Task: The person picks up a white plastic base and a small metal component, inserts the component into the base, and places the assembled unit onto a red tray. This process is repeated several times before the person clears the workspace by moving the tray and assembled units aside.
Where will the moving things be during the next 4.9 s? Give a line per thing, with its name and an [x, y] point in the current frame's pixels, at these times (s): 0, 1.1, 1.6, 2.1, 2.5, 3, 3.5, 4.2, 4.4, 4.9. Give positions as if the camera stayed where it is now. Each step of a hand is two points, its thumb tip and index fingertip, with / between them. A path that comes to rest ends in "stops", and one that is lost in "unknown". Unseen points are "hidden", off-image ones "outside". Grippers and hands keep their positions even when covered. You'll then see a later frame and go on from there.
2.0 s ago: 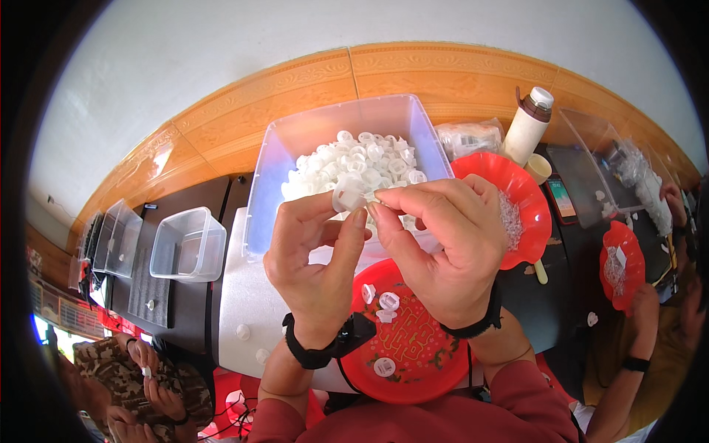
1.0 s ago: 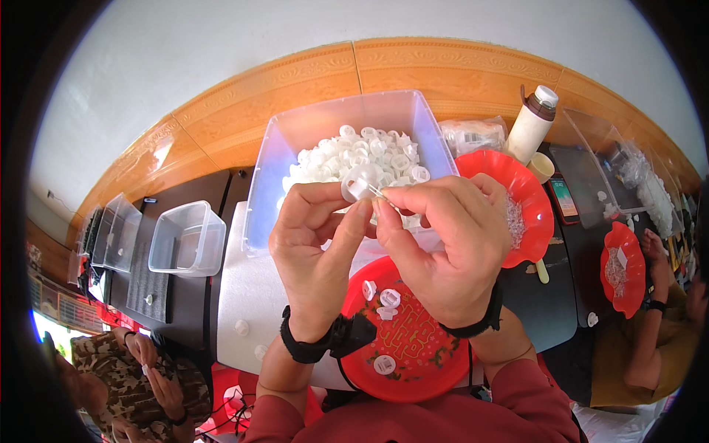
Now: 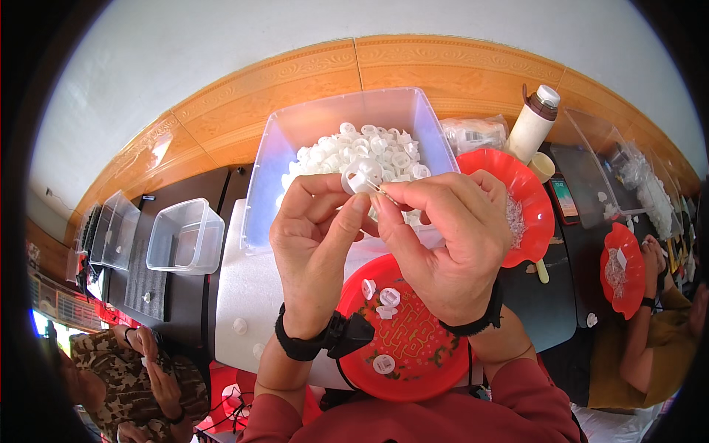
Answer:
small metal wire clip: [378, 189] [379, 191] [379, 189] [377, 191] [380, 190] [382, 188] [380, 186] [382, 188] [383, 189] [398, 188]
left hand: [360, 201]/[347, 184] [368, 204]/[346, 185] [368, 204]/[346, 186] [367, 204]/[344, 188] [367, 204]/[348, 185] [367, 203]/[353, 184] [369, 201]/[351, 186] [359, 196]/[349, 179] [360, 196]/[351, 179] [341, 194]/[341, 174]
right hand: [391, 206]/[400, 196] [395, 206]/[406, 200] [395, 200]/[407, 196] [391, 204]/[401, 200] [396, 202]/[407, 198] [395, 204]/[406, 201] [396, 200]/[405, 199] [393, 202]/[404, 197] [394, 201]/[405, 198] [407, 205]/[416, 198]

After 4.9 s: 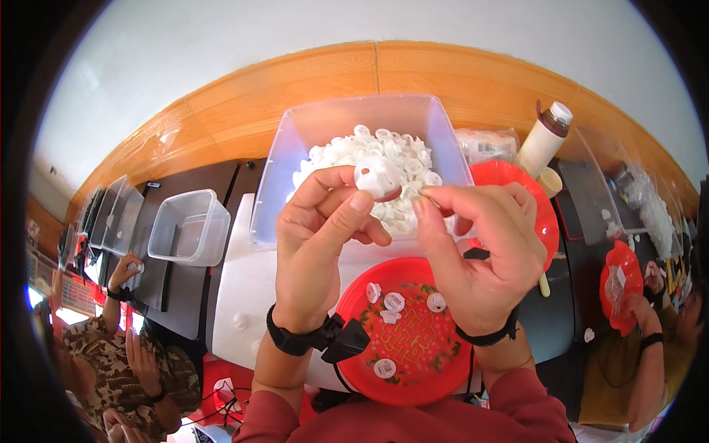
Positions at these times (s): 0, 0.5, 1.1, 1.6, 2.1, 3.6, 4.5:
white round plastic base: [377, 177] [342, 188] [569, 416] [610, 419] [600, 407] [587, 404] [577, 409]
small metal wire clip: [419, 194] [428, 203] [605, 404] [620, 428] [605, 423] [595, 423] [587, 427]
left hand: [361, 195]/[360, 175] [312, 214]/[320, 175] [535, 442]/[560, 402] [592, 437]/[611, 409] [584, 425]/[597, 398] [573, 420]/[583, 396] [564, 415]/[575, 415]
right hand: [425, 211]/[436, 204] [430, 222]/[442, 212] [600, 414]/[615, 403] [618, 435]/[627, 428] [599, 428]/[610, 429] [589, 427]/[599, 431] [581, 427]/[595, 434]

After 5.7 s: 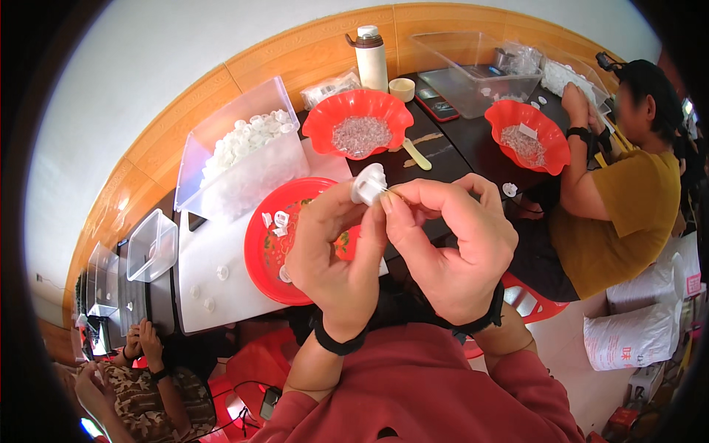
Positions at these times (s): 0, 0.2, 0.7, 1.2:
white round plastic base: [369, 184] [366, 189] [360, 193] [351, 198]
small metal wire clip: [384, 192] [386, 198] [382, 204] [367, 213]
left hand: [376, 207]/[351, 184] [375, 209]/[347, 187] [365, 216]/[342, 193] [351, 221]/[332, 196]
right hand: [393, 206]/[401, 194] [396, 211]/[402, 196] [400, 216]/[405, 205] [378, 228]/[390, 202]

